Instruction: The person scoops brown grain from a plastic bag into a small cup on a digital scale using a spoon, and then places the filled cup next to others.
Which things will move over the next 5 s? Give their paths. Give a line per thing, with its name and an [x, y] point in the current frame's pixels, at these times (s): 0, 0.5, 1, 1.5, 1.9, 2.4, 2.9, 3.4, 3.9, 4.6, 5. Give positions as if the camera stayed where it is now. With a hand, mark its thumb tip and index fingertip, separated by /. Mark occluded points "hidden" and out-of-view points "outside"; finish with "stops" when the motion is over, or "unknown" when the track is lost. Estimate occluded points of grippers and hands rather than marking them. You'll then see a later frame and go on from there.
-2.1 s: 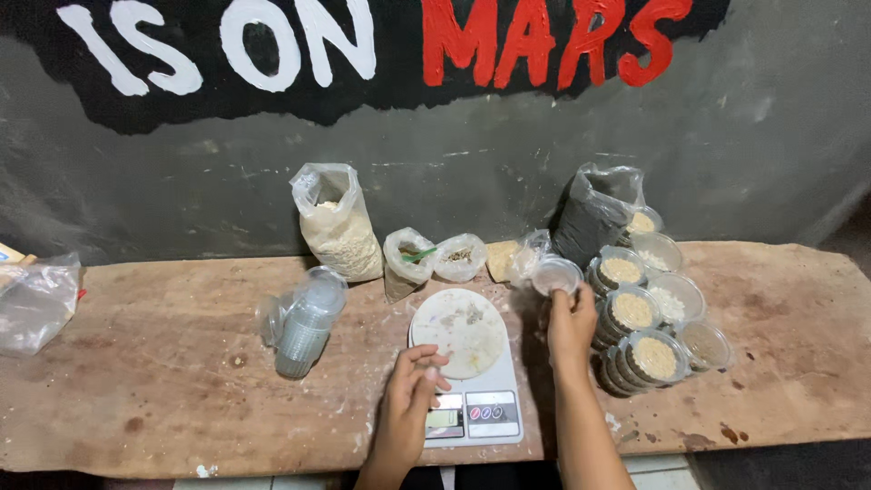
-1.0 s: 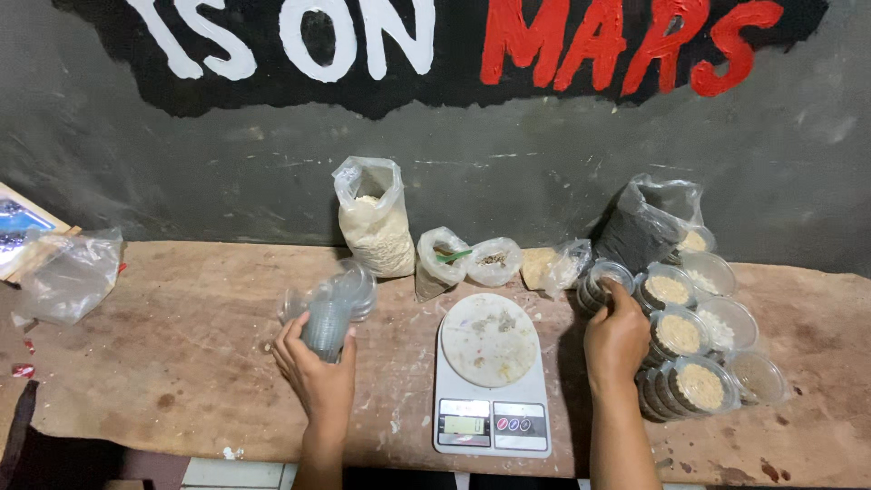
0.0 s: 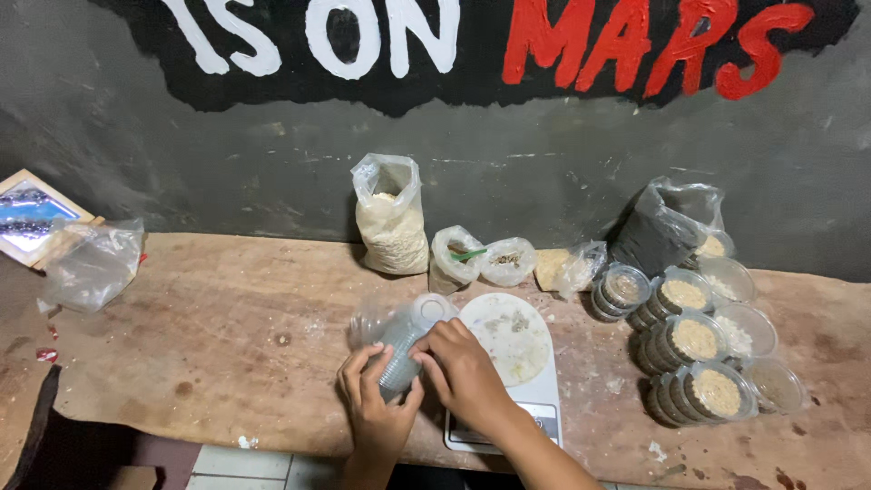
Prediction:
stack of clear plastic cups in a plastic sleeve: [401, 348] [378, 322] [375, 312] stops
green plastic spoon: [468, 253] [468, 253] [468, 253] [469, 251] [457, 243] [462, 250] [468, 247] [482, 238] [509, 271] [519, 273] [460, 247]
left hand: [408, 371]/[388, 353] [396, 340]/[362, 315] [420, 345]/[407, 323] [456, 325]/[436, 291] [443, 331]/[431, 293] [438, 325]/[427, 296] [441, 324]/[430, 298] [443, 326]/[432, 302] [453, 321]/[441, 305] [428, 311]/[441, 299] [415, 316]/[433, 279]
right hand: [416, 353]/[416, 359] [502, 357]/[507, 329] [524, 346]/[518, 336] [484, 255]/[492, 245] [459, 230]/[455, 228] [470, 237]/[463, 247] [483, 231]/[474, 236] [511, 221]/[496, 223] [539, 254]/[525, 267] [547, 270]/[536, 266] [468, 244]/[459, 242]

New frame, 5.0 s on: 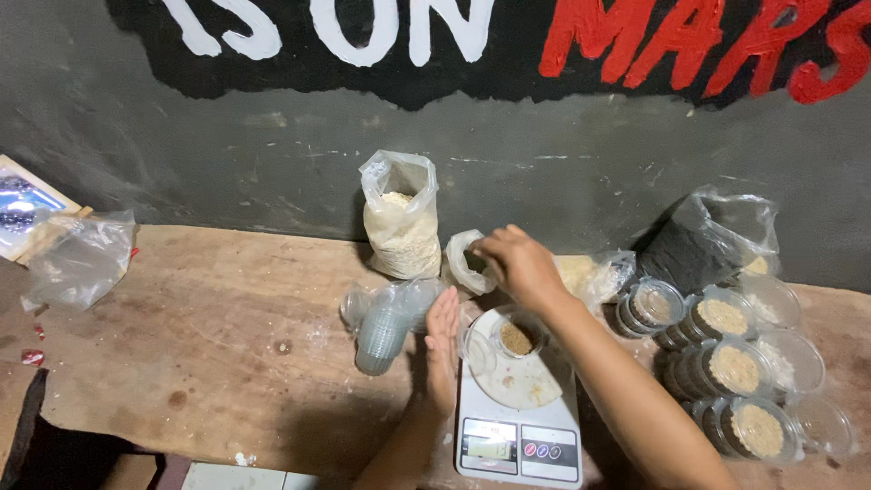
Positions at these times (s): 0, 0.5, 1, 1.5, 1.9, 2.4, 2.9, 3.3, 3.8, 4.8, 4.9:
green plastic spoon: [476, 257] [476, 258] [486, 252] [500, 247] [532, 277] [542, 321] [532, 338] [497, 256] [479, 265] [504, 249] [510, 251]
left hand: [427, 341]/[446, 293] [426, 336]/[440, 295] [423, 333]/[441, 295] [427, 339]/[446, 296] [432, 349]/[448, 298] [459, 371]/[460, 306] [490, 375]/[481, 321] [447, 359]/[451, 300] [433, 344]/[444, 297] [514, 391]/[475, 310] [509, 381]/[477, 316]
right hand: [484, 254]/[474, 251] [486, 242]/[477, 256] [505, 233]/[493, 241] [533, 226]/[515, 231] [562, 257]/[544, 260] [562, 326]/[553, 312] [547, 333]/[541, 327] [513, 251]/[505, 242] [490, 248]/[478, 261] [535, 231]/[521, 232] [542, 234]/[527, 234]

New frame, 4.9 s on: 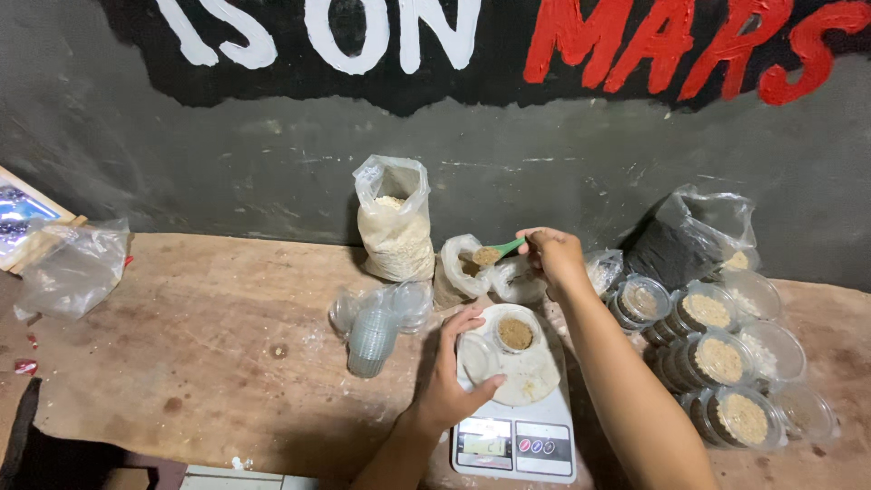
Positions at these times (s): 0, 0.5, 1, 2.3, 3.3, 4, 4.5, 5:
green plastic spoon: [501, 250] [533, 309] [529, 327] [466, 261] [496, 258] [537, 317] stops
left hand: [501, 376]/[470, 312] [484, 359]/[463, 309] [481, 362]/[462, 306] [435, 345]/[439, 300] [436, 343]/[442, 300] [435, 347]/[452, 305] stops
right hand: [532, 234]/[517, 235] [562, 291]/[548, 293] [559, 324]/[547, 318] [470, 256]/[464, 258] [527, 239]/[511, 242] [567, 299]/[555, 297] stops

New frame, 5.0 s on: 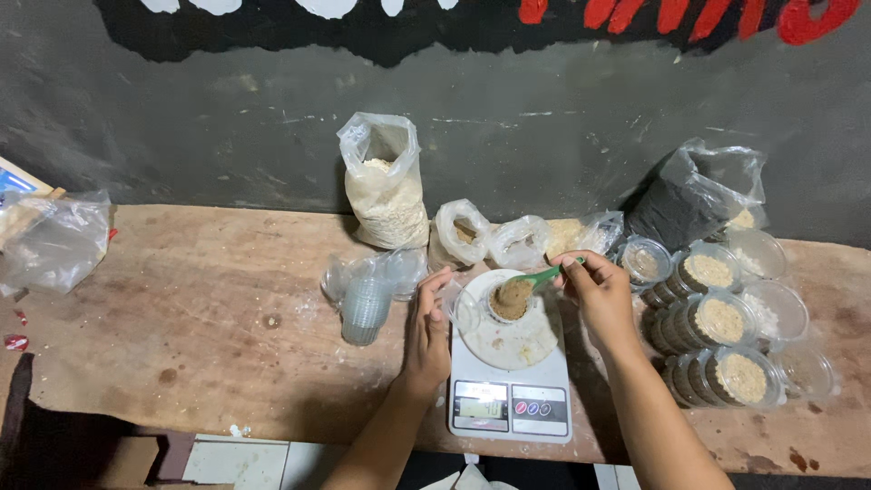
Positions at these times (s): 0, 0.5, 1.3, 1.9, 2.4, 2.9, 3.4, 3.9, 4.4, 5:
green plastic spoon: [533, 280] [533, 281] [504, 209] [534, 291] [523, 304] [523, 295] [525, 300] [501, 217] [540, 286] [523, 303]
right hand: [565, 260]/[553, 258] [565, 261]/[553, 259] [539, 197]/[526, 192] [575, 281]/[558, 282] [555, 282]/[540, 288] [557, 283]/[544, 285] [561, 282]/[546, 284] [534, 201]/[522, 201] [567, 277]/[554, 281] [556, 285]/[541, 290]

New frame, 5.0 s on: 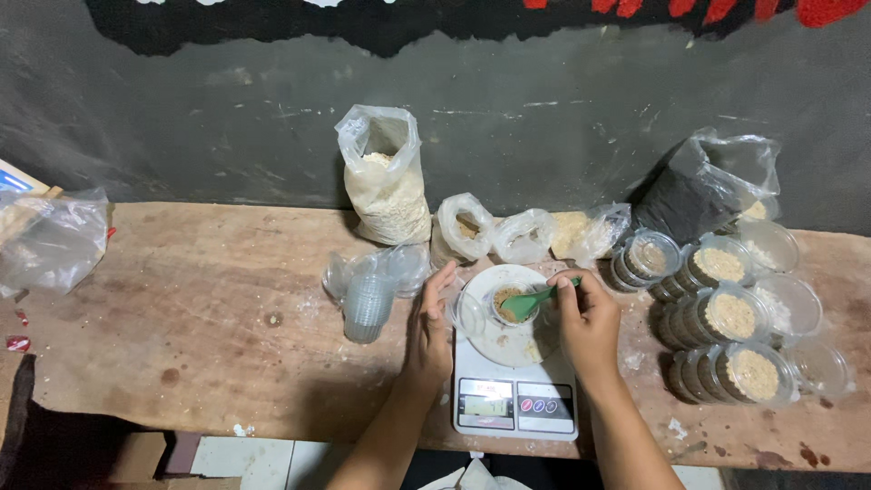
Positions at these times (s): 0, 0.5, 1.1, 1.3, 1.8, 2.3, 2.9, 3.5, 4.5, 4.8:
green plastic spoon: [531, 299] [543, 279] [510, 200] [551, 207] [571, 252] [541, 295] [598, 297] [573, 303] [550, 234] [473, 222]
left hand: [427, 309]/[451, 263] [426, 310]/[452, 267] [428, 311]/[453, 268] [430, 310]/[454, 269] [429, 310]/[453, 270] [430, 310]/[454, 270] [414, 332]/[414, 276] [415, 344]/[371, 278] [428, 352]/[414, 287] [436, 350]/[428, 301]
right hand: [565, 281]/[549, 286] [579, 260]/[566, 261] [530, 206]/[518, 201] [580, 215]/[566, 207] [618, 251]/[599, 249] [576, 294]/[560, 292] [624, 353]/[619, 339] [599, 343]/[590, 336] [579, 249]/[572, 245] [482, 216]/[481, 199]

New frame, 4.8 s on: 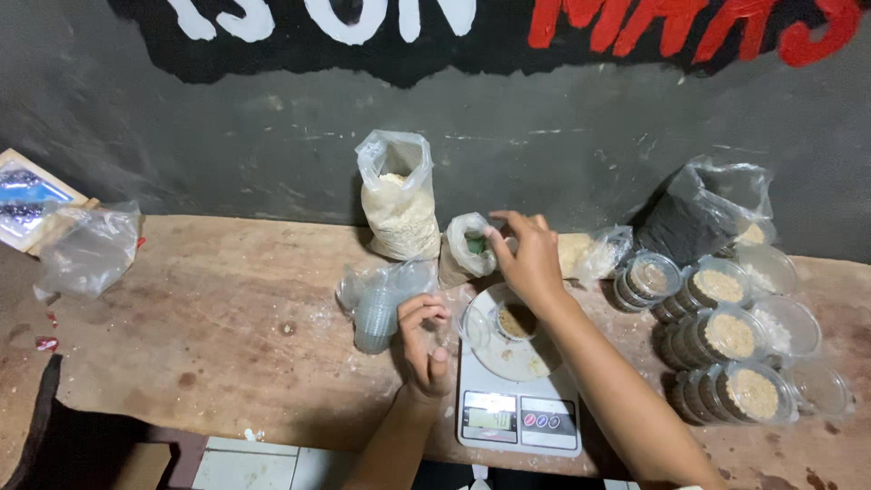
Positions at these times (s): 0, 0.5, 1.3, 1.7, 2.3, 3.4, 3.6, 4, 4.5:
small clear plastic cup with hinged lid: [516, 320] [520, 324] [535, 333] [540, 372] [541, 405] outside [750, 428] [662, 269] [663, 263]
left hand: [442, 354]/[437, 310] [475, 324]/[454, 304] [518, 350]/[509, 320] [527, 375]/[528, 350] [531, 397]/[532, 371] [421, 394]/[433, 367] [406, 389]/[414, 372] [382, 397]/[388, 378] [365, 390]/[370, 378]
right hand: [488, 233]/[488, 217] [571, 308]/[571, 283] [559, 331]/[551, 325] [570, 366]/[565, 368] [560, 391]/[552, 396] outside [784, 421]/[740, 403] [677, 280]/[685, 268] [672, 272]/[698, 262]

